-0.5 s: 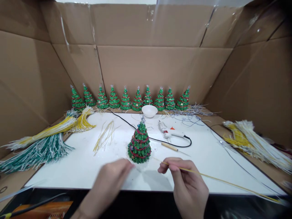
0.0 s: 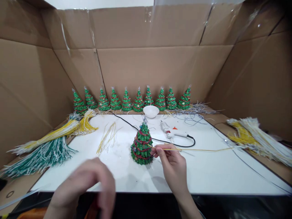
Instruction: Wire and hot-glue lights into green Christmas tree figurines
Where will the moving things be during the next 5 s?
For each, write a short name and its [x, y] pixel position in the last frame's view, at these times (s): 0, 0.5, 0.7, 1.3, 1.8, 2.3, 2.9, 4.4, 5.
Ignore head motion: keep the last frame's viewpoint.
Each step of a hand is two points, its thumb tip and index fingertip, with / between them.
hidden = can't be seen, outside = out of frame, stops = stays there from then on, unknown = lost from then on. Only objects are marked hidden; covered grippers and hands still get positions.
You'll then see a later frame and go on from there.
yellow light wire: [196, 150] [192, 146] [192, 148] [189, 148] [165, 157] [167, 164] [150, 142] [143, 143] [142, 149]
left hand: [101, 172]/[111, 182] [134, 157]/[147, 158] [135, 145]/[133, 149] [138, 155]/[137, 155] [124, 164]/[119, 184] [157, 161]/[163, 150] [137, 147]/[143, 140] [147, 157]/[137, 136] [146, 160]/[137, 137]
right hand: [159, 148]/[155, 150] [158, 147]/[155, 150] [158, 147]/[155, 151] [156, 146]/[153, 149] [148, 142]/[149, 149] [149, 146]/[147, 151] [160, 150]/[153, 149] [151, 149]/[148, 147] [151, 154]/[149, 157]

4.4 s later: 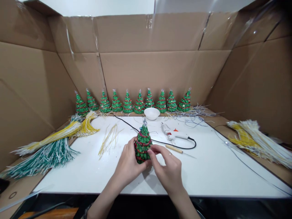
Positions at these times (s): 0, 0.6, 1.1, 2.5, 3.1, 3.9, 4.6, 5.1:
green Christmas tree figurine: [143, 145] [144, 147] [139, 153] [116, 145] [123, 151] [130, 158] [121, 155] [121, 154]
yellow light wire: [145, 144] [145, 150] [139, 157] hidden hidden hidden hidden hidden
left hand: [149, 159]/[139, 137] [148, 162]/[139, 139] [147, 167]/[136, 142] [119, 141]/[122, 133] [129, 153]/[128, 138] [135, 166]/[134, 140] [130, 160]/[127, 138] [130, 159]/[127, 138]
right hand: [153, 150]/[150, 148] [153, 155]/[152, 158] [152, 164]/[146, 162] [135, 175]/[125, 160] [132, 174]/[120, 163] [138, 186]/[121, 170] [143, 180]/[141, 162] [145, 186]/[137, 171]

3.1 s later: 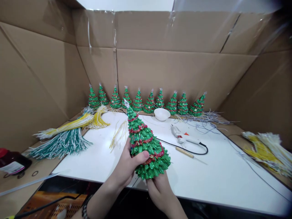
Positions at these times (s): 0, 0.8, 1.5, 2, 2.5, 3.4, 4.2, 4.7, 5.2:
green Christmas tree figurine: [145, 147] [152, 155] [146, 150] [146, 150] [149, 151] [145, 146] [146, 148] stops
white hot glue gun: [182, 136] [182, 136] [182, 136] [182, 136] [182, 136] [188, 127] [190, 148] stops
left hand: [150, 150]/[143, 135] [157, 163]/[150, 138] [151, 156]/[144, 135] [151, 155]/[144, 135] [153, 154]/[147, 136] [143, 145]/[147, 137] [147, 152]/[148, 136] stops
right hand: [147, 170]/[136, 158] [151, 182]/[137, 165] [159, 178]/[157, 160] [161, 183]/[152, 169] [173, 194]/[156, 178] [186, 131]/[186, 130] [179, 149]/[181, 156] [179, 149]/[186, 158] [180, 151]/[189, 159]

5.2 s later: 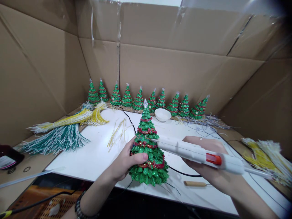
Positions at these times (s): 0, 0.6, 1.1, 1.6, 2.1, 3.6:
green Christmas tree figurine: [148, 151] [148, 151] [144, 144] [141, 139] [137, 141] [149, 150]
white hot glue gun: [199, 155] [198, 153] [185, 133] [179, 140] stops
left hand: [149, 155]/[150, 137] [149, 155]/[151, 137] [147, 145]/[145, 135] [143, 137]/[141, 132] [138, 136]/[138, 129] [153, 152]/[149, 138]
right hand: [185, 156]/[193, 164] [183, 154]/[190, 163] [184, 137]/[184, 136] [179, 150]/[176, 147] [142, 163]/[131, 150] [151, 171]/[149, 160]

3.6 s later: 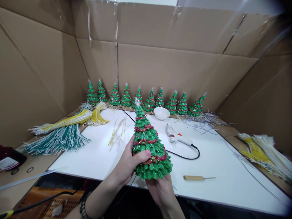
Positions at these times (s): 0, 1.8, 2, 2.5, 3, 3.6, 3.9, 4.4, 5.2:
green Christmas tree figurine: [149, 147] [154, 156] [151, 153] [152, 155] [156, 159] [156, 160] [145, 144] [140, 138] [146, 142]
yellow light wire: hidden hidden hidden hidden hidden hidden hidden [265, 127] [221, 96]
left hand: [153, 148]/[148, 136] [157, 153]/[152, 142] [152, 151]/[150, 139] [157, 155]/[151, 140] [161, 158]/[154, 142] [159, 160]/[153, 143] [145, 143]/[144, 134] [147, 142]/[137, 127] [156, 152]/[144, 132]
right hand: [151, 166]/[149, 156] [161, 181]/[146, 172] [153, 170]/[146, 180] [144, 177]/[142, 164] [150, 176]/[144, 156] [148, 187]/[142, 176] [155, 182]/[150, 171] [236, 147]/[226, 159] [201, 115]/[185, 130]

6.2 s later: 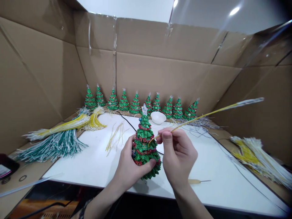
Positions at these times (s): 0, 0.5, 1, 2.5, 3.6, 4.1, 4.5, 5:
green Christmas tree figurine: [146, 149] [145, 150] [146, 150] [150, 155] [150, 156] [149, 156] [147, 154] [137, 144]
yellow light wire: [205, 115] [209, 130] [206, 126] [187, 150] [157, 141] [157, 141] [148, 140] [127, 126]
left hand: [153, 158]/[143, 137] [153, 157]/[144, 138] [153, 158]/[145, 138] [156, 162]/[150, 143] [156, 161]/[150, 143] [156, 160]/[150, 142] [154, 157]/[148, 141] [139, 140]/[137, 134]
right hand: [165, 132]/[160, 136] [167, 136]/[164, 141] [156, 137]/[160, 138] [155, 143]/[157, 145] [155, 139]/[154, 140] [160, 143]/[157, 137] [153, 143]/[151, 140] [155, 175]/[150, 168]

